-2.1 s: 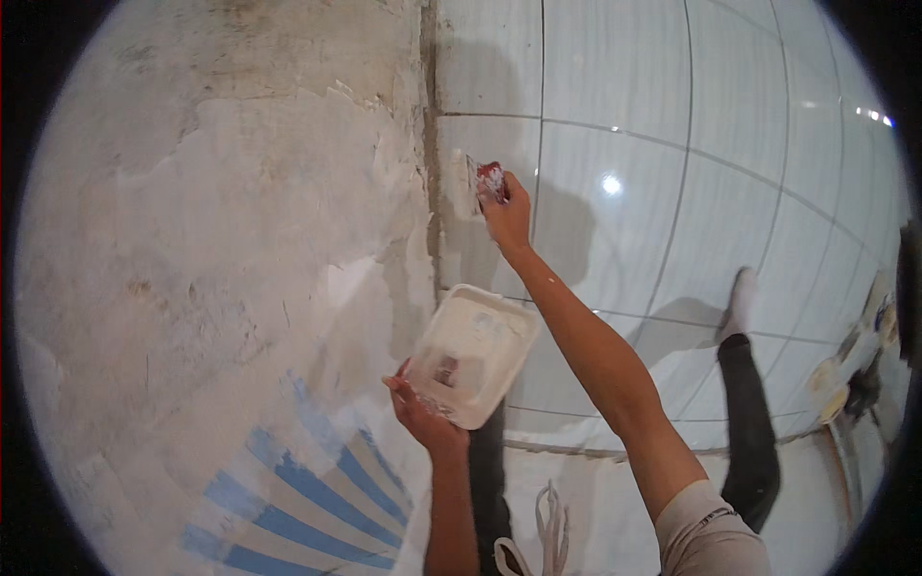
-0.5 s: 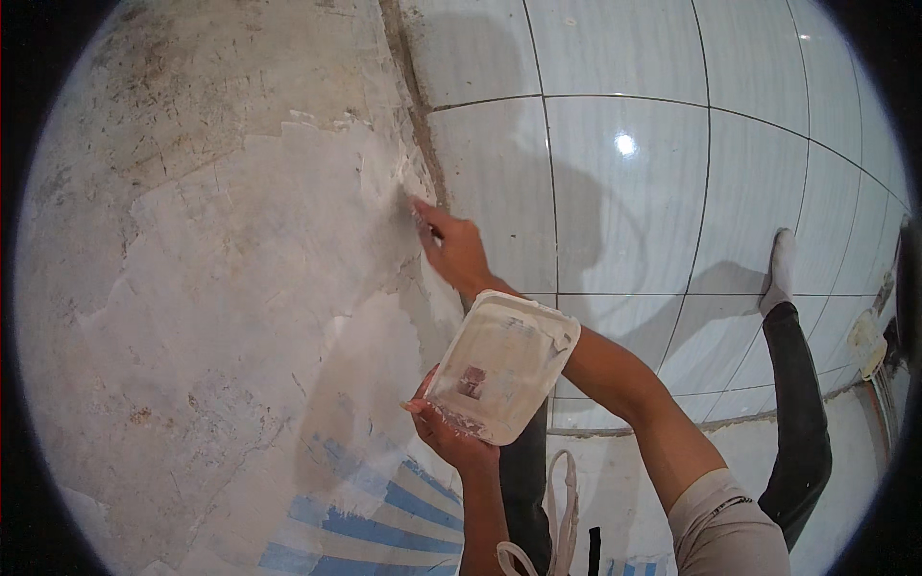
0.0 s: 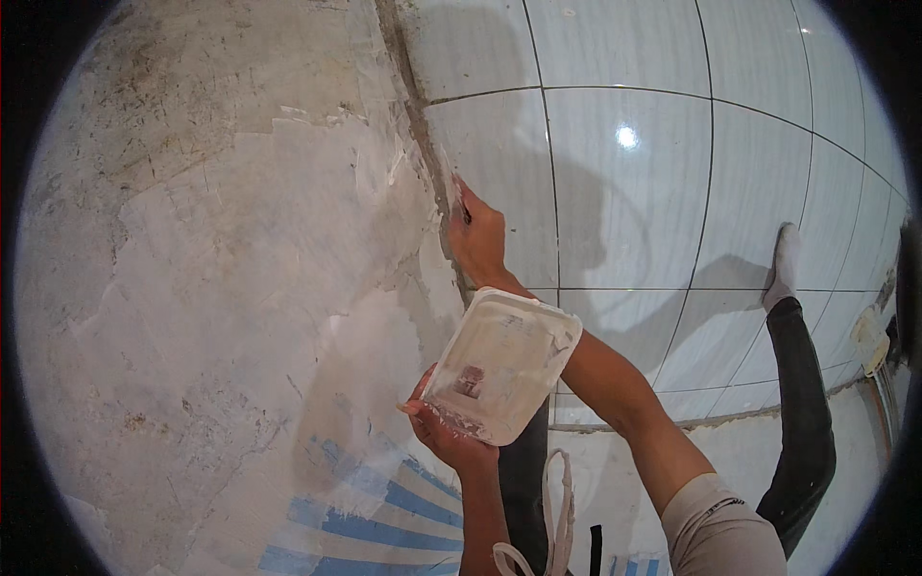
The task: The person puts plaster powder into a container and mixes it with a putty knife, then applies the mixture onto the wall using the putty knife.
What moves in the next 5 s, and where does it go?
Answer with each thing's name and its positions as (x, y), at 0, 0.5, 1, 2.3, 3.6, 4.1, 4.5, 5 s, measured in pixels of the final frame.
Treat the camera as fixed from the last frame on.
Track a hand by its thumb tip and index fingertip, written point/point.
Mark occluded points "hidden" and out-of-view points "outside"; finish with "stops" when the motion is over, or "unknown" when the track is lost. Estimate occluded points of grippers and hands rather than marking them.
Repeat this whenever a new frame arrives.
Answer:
red-handled putty knife: (454, 190) (404, 230) (438, 201) (472, 191) (455, 179) (409, 248) (429, 166) (417, 233)
right hand: (456, 205)/(453, 181) (424, 270)/(409, 238) (442, 234)/(436, 204) (475, 203)/(472, 181) (463, 195)/(454, 174) (430, 275)/(423, 243) (438, 197)/(436, 162) (436, 258)/(420, 221)

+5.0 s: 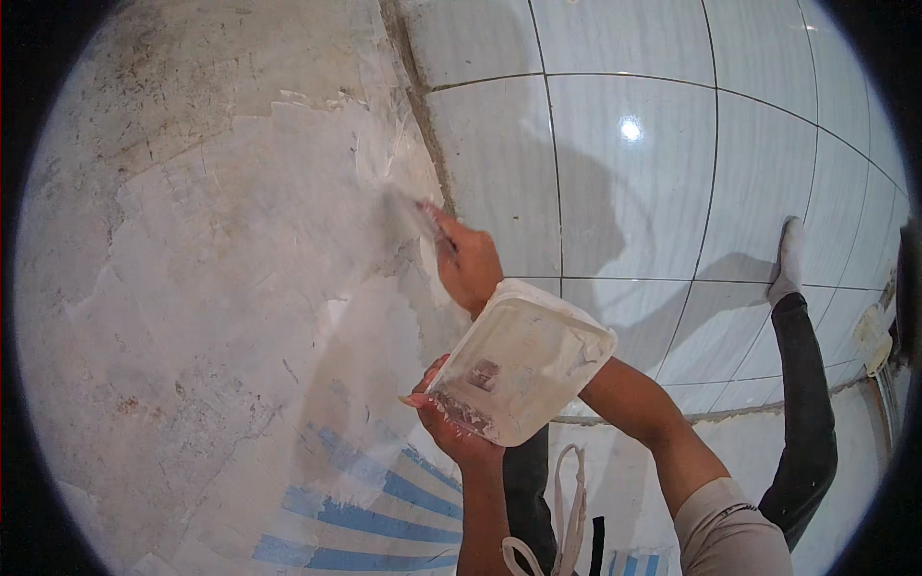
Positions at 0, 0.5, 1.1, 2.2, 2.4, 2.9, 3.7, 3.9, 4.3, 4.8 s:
translucent plastic plaster container: (519, 361) (528, 360) (531, 360) (524, 364) (526, 362) (574, 358) hidden outside outside outside
red-handled putty knife: (422, 216) (419, 182) (412, 215) (442, 144) (407, 154) (728, 158) (870, 359) (840, 395) (813, 435) (758, 477)
left hand: (404, 403)/(430, 363) (413, 398)/(445, 367) (417, 404)/(440, 364) (409, 403)/(436, 373) (411, 403)/(439, 367) (470, 375)/(499, 340) unknown
right hand: (441, 242)/(425, 204) (440, 215)/(423, 185) (429, 255)/(423, 212) (448, 178)/(437, 141) (429, 177)/(408, 149) (744, 163)/(733, 137) (893, 375)/(900, 334) (866, 410)/(864, 365) (845, 444)/(837, 398) (784, 484)/(762, 452)

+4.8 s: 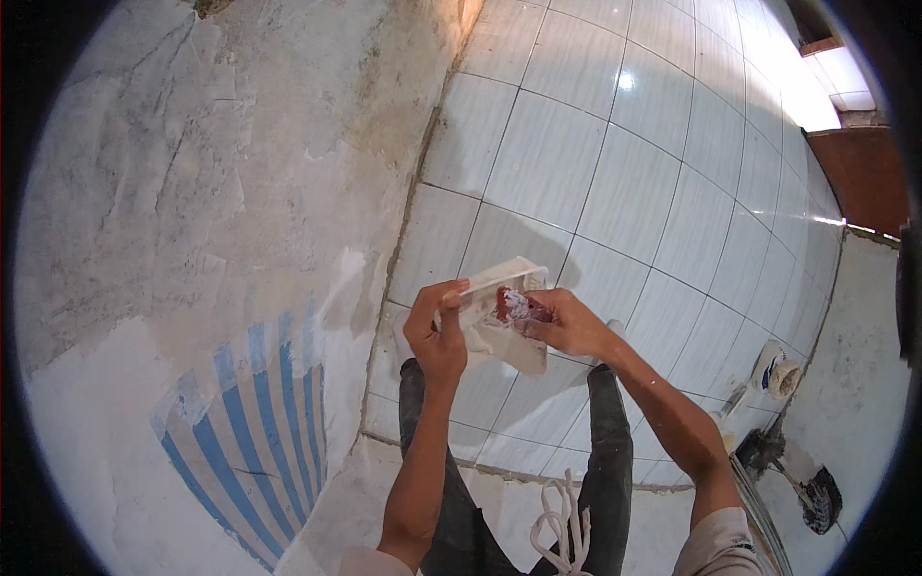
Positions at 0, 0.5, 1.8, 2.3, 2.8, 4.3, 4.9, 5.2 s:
translucent plastic plaster container: (493, 302) (487, 305) (397, 329) (401, 327) (408, 326) (415, 326) stops
red-handled putty knife: (514, 323) (500, 337) (402, 233) (375, 247) (406, 216) (391, 247) (394, 260) (421, 227)
left hand: (449, 291)/(458, 286) (453, 303)/(461, 296) (341, 330)/(358, 326) (347, 328)/(364, 327) (352, 326)/(370, 325) (359, 326)/(374, 323) (365, 323)/(379, 322) (365, 322)/(378, 321)
right hand: (528, 328)/(513, 312) (508, 341)/(495, 323) (401, 241)/(405, 230) (373, 269)/(377, 255) (407, 230)/(410, 218) (394, 262)/(398, 249) (401, 265)/(401, 256) (419, 241)/(426, 228)

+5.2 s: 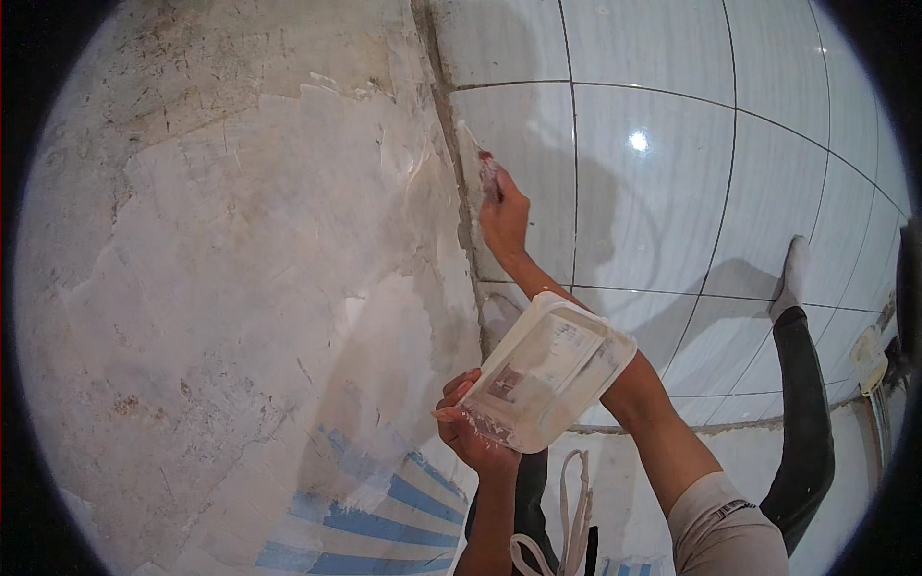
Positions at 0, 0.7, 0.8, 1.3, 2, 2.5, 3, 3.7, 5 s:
translucent plastic plaster container: (546, 372) (545, 371) (538, 374) (543, 373) (540, 373) (547, 374) (549, 375) (549, 376) (564, 383)
red-handled putty knife: (481, 161) (443, 232) (462, 209) (447, 156) (472, 164) (418, 192) (471, 197) (410, 287) (448, 240)
right hand: (489, 186)/(491, 160) (458, 259)/(451, 225) (470, 235)/(467, 207) (469, 183)/(452, 152) (480, 179)/(476, 157) (432, 235)/(425, 191) (481, 226)/(481, 186) (428, 337)/(418, 297) (459, 263)/(452, 236)

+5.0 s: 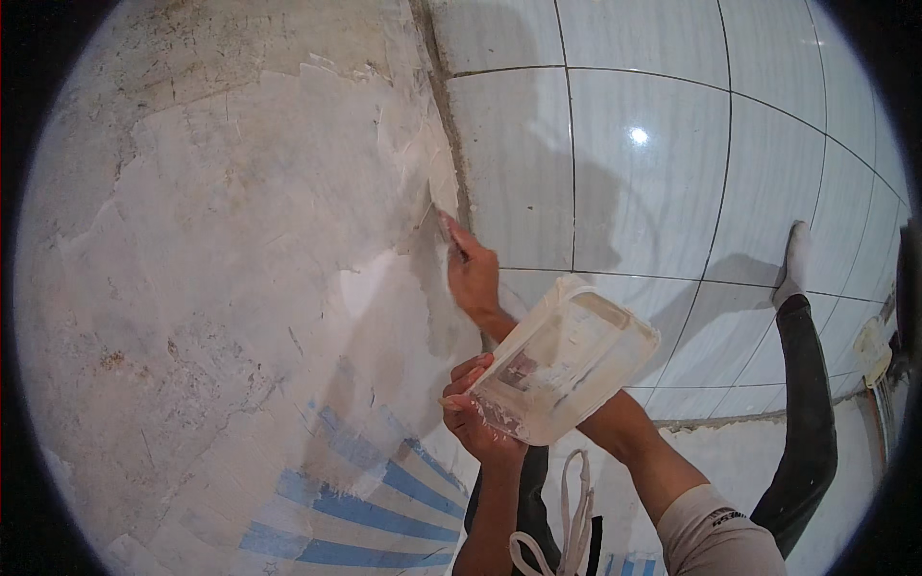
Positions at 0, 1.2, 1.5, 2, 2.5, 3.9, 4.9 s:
translucent plastic plaster container: (562, 360) (545, 365) (570, 360) (575, 363) (591, 358) (610, 338) (545, 377)
red-handled putty knife: (445, 225) (445, 204) (471, 211) (444, 270) (459, 225) (446, 187) (365, 189)
left hand: (448, 400)/(480, 374) (436, 407)/(464, 380) (460, 400)/(488, 373) (467, 402)/(492, 370) (477, 394)/(507, 367) (494, 371)/(524, 346) (398, 420)/(433, 388)
right hand: (457, 247)/(449, 220) (458, 221)/(451, 193) (483, 229)/(481, 201) (460, 296)/(448, 268) (469, 246)/(467, 218) (466, 215)/(466, 186) (398, 240)/(380, 197)

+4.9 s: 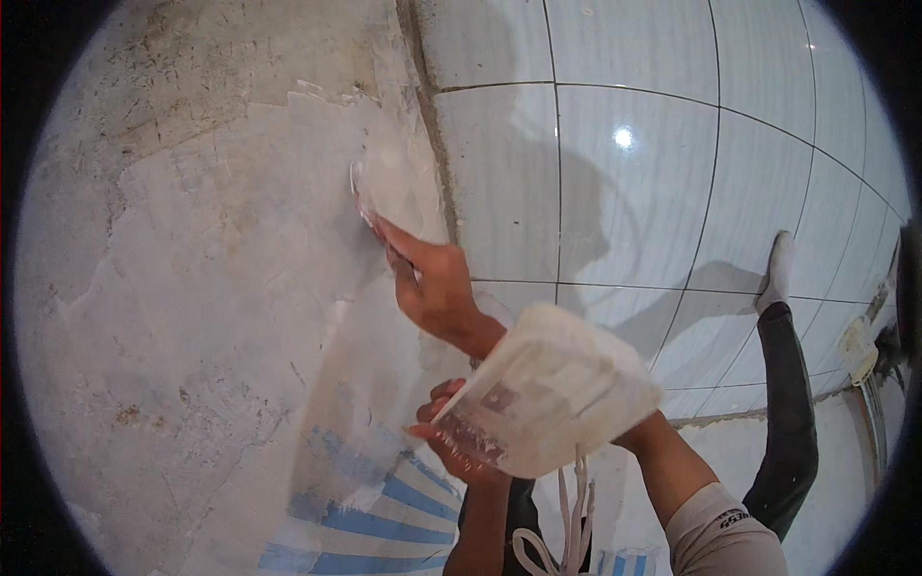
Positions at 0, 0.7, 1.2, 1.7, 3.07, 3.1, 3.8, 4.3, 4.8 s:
translucent plastic plaster container: (543, 392) (535, 376) (539, 336) (535, 334) (523, 318) (524, 322) (506, 289) (526, 306) (507, 267)
red-handled putty knife: (366, 209) (408, 109) (415, 52) (302, 94) (271, 45) (251, 54) (330, 29) (350, 124) (86, 172)
left hand: (404, 434)/(437, 405) (424, 391)/(459, 361) (441, 367)/(472, 327) (447, 354)/(475, 316) (452, 344)/(473, 315) (451, 344)/(472, 316) (445, 347)/(458, 313) (463, 358)/(476, 325) (458, 346)/(471, 319)
right hand: (399, 259)/(381, 218) (420, 134)/(413, 109) (434, 69)/(425, 44) (346, 126)/(324, 77) (312, 85)/(288, 40) (287, 110)/(259, 61) (345, 39)/(345, 14) (371, 138)/(366, 118) (133, 238)/(110, 204)

